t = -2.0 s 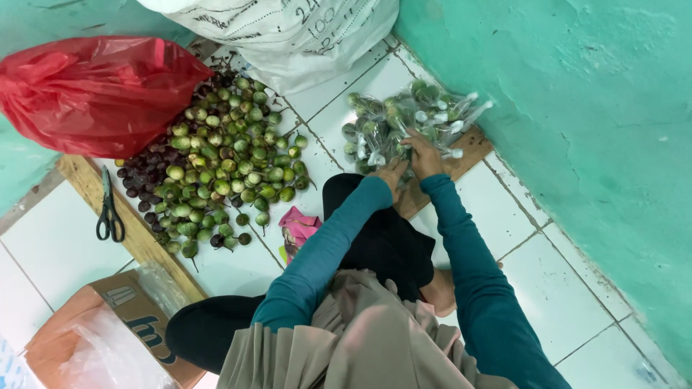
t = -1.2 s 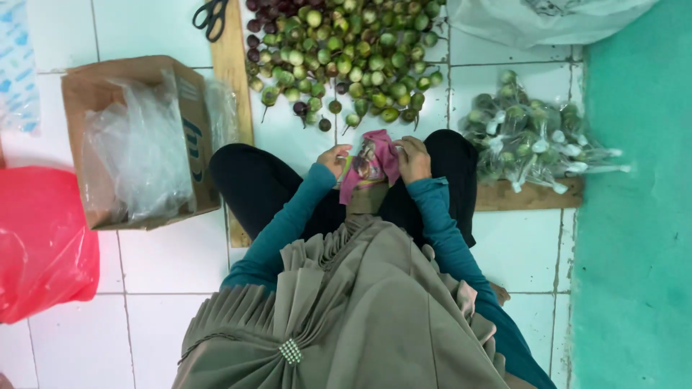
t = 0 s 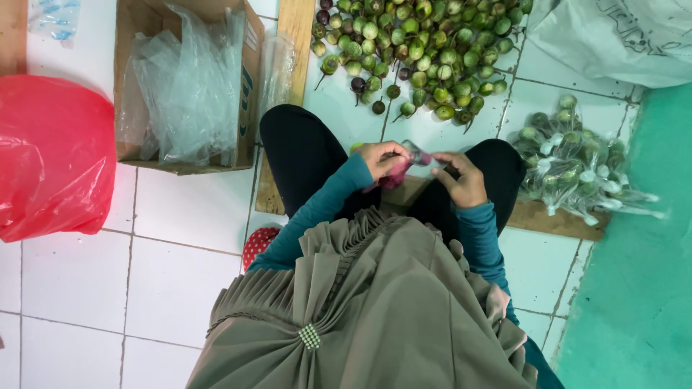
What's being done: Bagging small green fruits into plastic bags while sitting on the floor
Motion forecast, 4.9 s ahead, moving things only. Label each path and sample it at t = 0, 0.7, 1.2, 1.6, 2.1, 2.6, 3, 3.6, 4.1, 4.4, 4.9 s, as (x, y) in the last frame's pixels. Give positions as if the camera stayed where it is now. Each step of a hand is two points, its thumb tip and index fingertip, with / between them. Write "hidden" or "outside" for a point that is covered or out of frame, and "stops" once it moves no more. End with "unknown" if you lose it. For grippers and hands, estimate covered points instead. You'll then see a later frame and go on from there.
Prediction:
pink patterned cloth: (401, 165) (408, 182) (407, 163) (395, 159) (401, 158) (407, 164) (413, 178) (420, 177) (454, 188) (450, 185) (458, 176)
left hand: (406, 159)/(410, 154) (403, 177)/(405, 175) (395, 143)/(395, 148) (386, 135)/(388, 139) (385, 166)/(383, 147) (428, 201)/(434, 187) (402, 167)/(412, 156) (418, 170)/(418, 179) (431, 183)/(433, 177) (438, 131)/(438, 127) (447, 95)/(455, 89)
right hand: (431, 171)/(433, 156) (431, 184)/(430, 183) (433, 149)/(438, 142) (380, 176)/(389, 166) (423, 155)/(423, 154) (433, 148)/(410, 161) (404, 181)/(411, 186) (433, 163)/(430, 169) (510, 153)/(506, 167) (495, 163)/(497, 161) (498, 152)/(501, 151)

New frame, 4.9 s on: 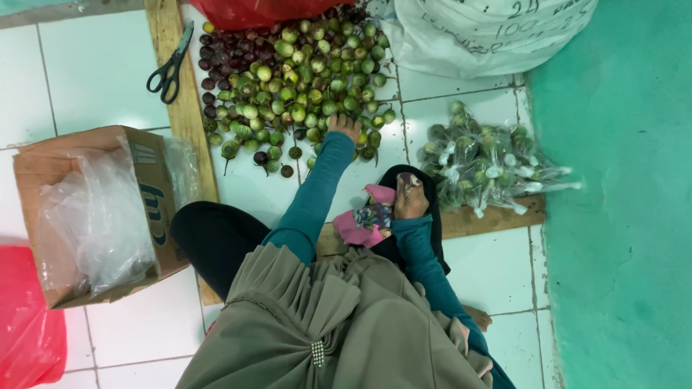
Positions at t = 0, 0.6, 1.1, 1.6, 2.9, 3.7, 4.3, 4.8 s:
pink patterned cloth: (373, 215) (382, 214) (354, 223) (330, 236) (340, 237) (344, 240) (335, 246) (345, 241)
small round green fruit: hidden (351, 157) (310, 194) (321, 208) (325, 215) (333, 213) (331, 213) (338, 215)
left hand: (349, 138)/(355, 130) (346, 161)/(343, 147) (306, 193)/(305, 181) (330, 211)/(321, 194) (332, 214)/(321, 200) (338, 218)/(330, 200) (337, 217)/(332, 202) (346, 218)/(336, 200)
right hand: (401, 180)/(404, 178) (408, 176)/(411, 178) (350, 193)/(364, 193) (330, 226)/(330, 218) (334, 231)/(335, 231) (345, 218)/(342, 223) (334, 224)/(334, 216) (345, 221)/(346, 225)

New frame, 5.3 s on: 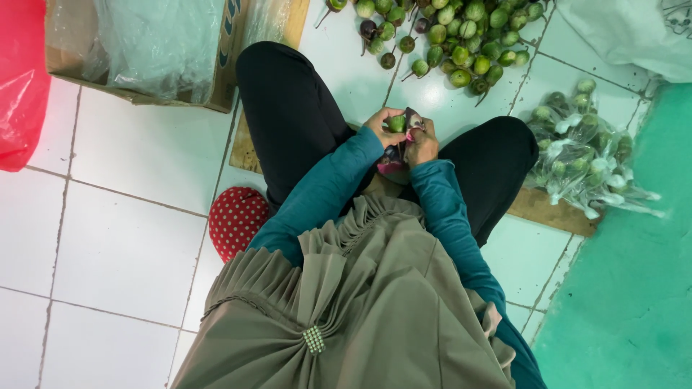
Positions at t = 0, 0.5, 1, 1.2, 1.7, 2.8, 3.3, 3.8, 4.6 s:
left hand: (408, 132)/(403, 108) (404, 130)/(399, 108) (402, 131)/(400, 108) (401, 126)/(399, 107) (404, 134)/(398, 112) (393, 119)/(392, 99) (393, 121)/(393, 99) (404, 128)/(403, 111) (392, 119)/(391, 105)
right hand: (412, 129)/(411, 128) (403, 130)/(401, 136) (409, 128)/(405, 129) (413, 126)/(409, 128) (412, 128)/(410, 126) (404, 127)/(405, 133) (401, 133)/(399, 132) (403, 131)/(403, 127) (400, 135)/(399, 136)

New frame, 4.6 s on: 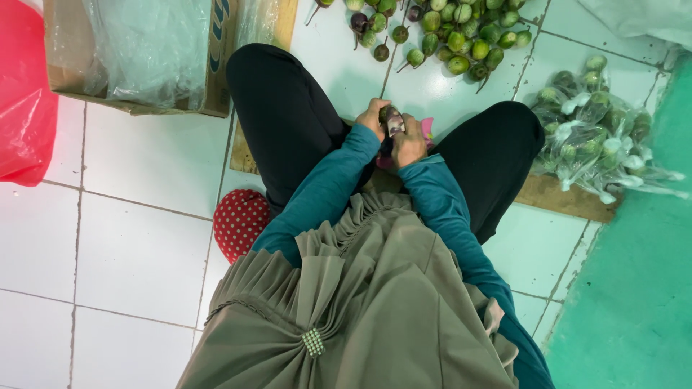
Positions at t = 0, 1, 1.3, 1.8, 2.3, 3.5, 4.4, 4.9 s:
pink patterned cloth: (396, 134) (404, 142) (410, 141) (400, 133) (398, 141) (404, 121) (408, 118) (416, 122)
small round green fruit: (386, 112) (397, 117) (413, 113) (399, 113) (396, 127) (392, 94) (400, 89) (411, 90)
small clear plastic bag: hidden hidden hidden hidden hidden outside outside (381, 43)
left hand: (389, 111)/(388, 97) (396, 118)/(400, 102) (400, 123)/(400, 100) (396, 108)/(395, 91) (396, 114)/(403, 98) (370, 41)/(374, 30) outside (379, 57)/(366, 53)
right hand: (397, 127)/(397, 128) (407, 116)/(409, 128) (407, 114)/(417, 112) (407, 125)/(407, 134) (414, 120)/(416, 113) (403, 100)/(418, 98) (410, 95)/(426, 99) (417, 101)/(432, 95)

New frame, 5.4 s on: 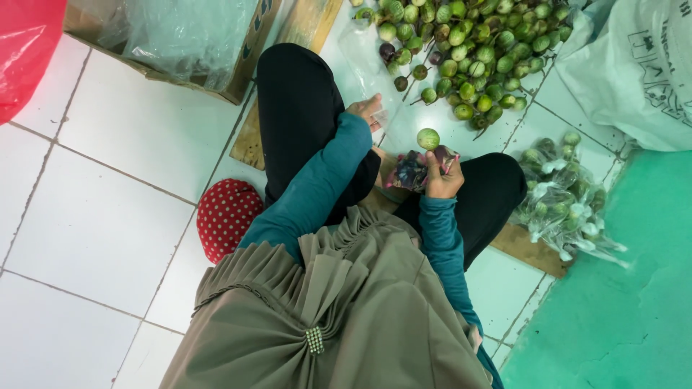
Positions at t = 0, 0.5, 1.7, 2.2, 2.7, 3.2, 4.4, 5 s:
pink patterned cloth: (416, 170) (408, 173) (410, 172) (405, 173) (401, 172) (404, 174) (414, 175) (418, 173)
small round green fruit: (428, 138) (403, 143) (415, 136) (409, 140) (402, 142) (409, 147) (407, 151) (411, 145)
small clear plastic bag: (370, 76) (367, 90) (369, 96) (379, 104) (379, 104) (382, 112) (396, 143) (400, 139)
left hand: (382, 95)/(379, 100) (393, 112)/(394, 110) (400, 122)/(389, 120) (408, 133)/(396, 132) (405, 121)/(389, 130) (411, 143)/(399, 140) (405, 176)/(410, 167) (416, 159)/(414, 163)
right hand: (426, 152)/(436, 151) (410, 158)/(422, 162) (415, 154)/(425, 161) (409, 157)/(423, 163) (403, 158)/(417, 163) (409, 160)/(424, 164) (418, 155)/(428, 161) (422, 153)/(430, 168)

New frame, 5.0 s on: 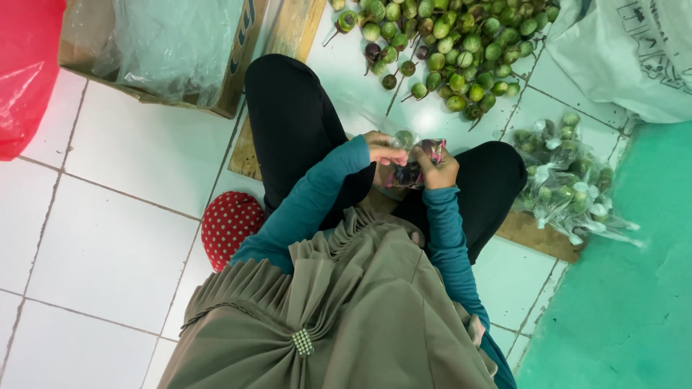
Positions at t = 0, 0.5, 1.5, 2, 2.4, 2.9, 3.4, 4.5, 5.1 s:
pink patterned cloth: (412, 166) (414, 161) (428, 154) (436, 148) (429, 151) (408, 157) (396, 169) (387, 171) (381, 172)
small round green fruit: (403, 139) hidden hidden hidden hidden (342, 123) stops
small clear plastic bag: (391, 134) (402, 133) (346, 68) stops
small round green fruit: hidden hidden hidden hidden (433, 66) (382, 138) (380, 143) (383, 147) (374, 151)
left hand: (407, 152)/(407, 157) (403, 127)/(403, 135) (407, 67)/(411, 59) (429, 38)/(431, 17) (436, 76)/(431, 45) (386, 149)/(386, 130) (381, 144)/(382, 128) (387, 156)/(386, 135) (384, 163)/(383, 141)
right hand: (414, 146)/(423, 160) (423, 141)/(430, 156) (449, 122)/(451, 123) (454, 115)/(454, 120) (449, 117)/(449, 122) (423, 135)/(426, 148) (416, 141)/(428, 132) (396, 159)/(396, 156) (387, 164)/(385, 165)

